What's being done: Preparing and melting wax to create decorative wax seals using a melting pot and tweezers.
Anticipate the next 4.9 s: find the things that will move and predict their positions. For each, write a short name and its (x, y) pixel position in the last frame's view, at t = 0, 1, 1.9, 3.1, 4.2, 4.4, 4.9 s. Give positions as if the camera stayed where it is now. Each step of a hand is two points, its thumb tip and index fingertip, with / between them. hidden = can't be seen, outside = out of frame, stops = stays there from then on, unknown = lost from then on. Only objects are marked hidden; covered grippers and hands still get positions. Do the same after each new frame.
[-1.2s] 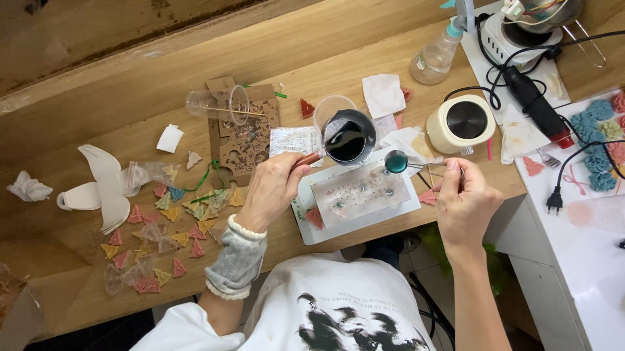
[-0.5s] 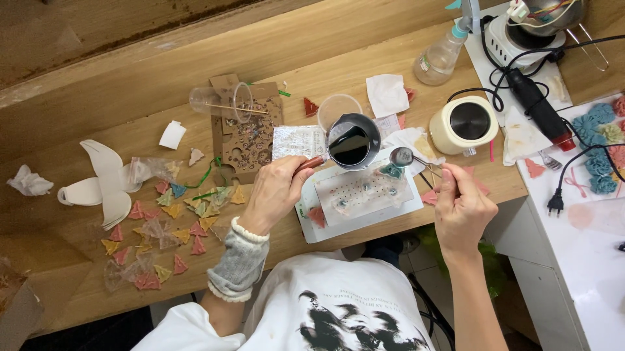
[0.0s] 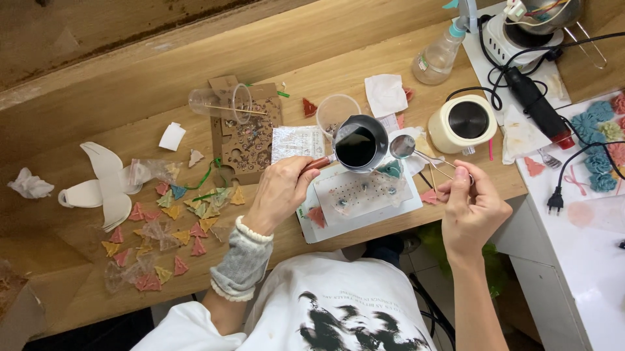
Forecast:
small metal melting pot with wooden handle: (359, 143) (375, 148) (362, 141) (375, 149) (361, 141) (360, 141) (366, 143)
metal wax spoon: (404, 147) (393, 155) (406, 156) (386, 157) (405, 154) (405, 151) (408, 146)
left hand: (316, 170)/(315, 164) (331, 176)/(327, 167) (318, 168)/(316, 163) (329, 176)/(326, 168) (319, 168)/(316, 163) (318, 167)/(315, 163) (323, 170)/(321, 163)
right hand: (460, 168)/(453, 163) (446, 159)/(438, 157) (444, 184)/(443, 173) (432, 156)/(426, 157) (443, 175)/(444, 168) (442, 179)/(444, 171) (455, 176)/(453, 168)

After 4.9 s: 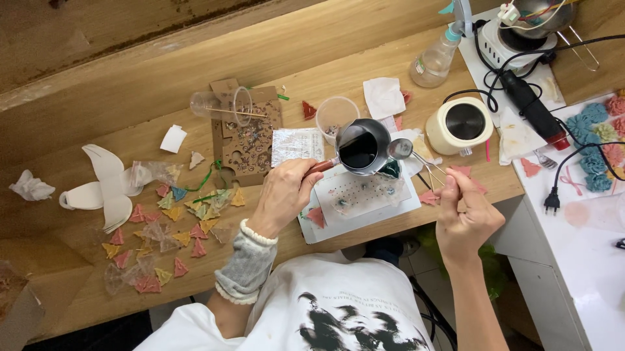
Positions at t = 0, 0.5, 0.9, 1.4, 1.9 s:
small metal melting pot with wooden handle: (362, 146) (381, 156) (361, 144) (353, 141) (359, 143)
metal wax spoon: (403, 149) (389, 158) (400, 155) stops
left hand: (320, 173)/(318, 166) (336, 181)/(333, 172) (320, 171)/(317, 166) (313, 168)/(309, 166) (318, 170)/(315, 166)
right hand: (450, 178)/(448, 170) (427, 168)/(425, 164) (449, 167)/(443, 162) (443, 184)/(444, 176) (452, 185)/(452, 176)

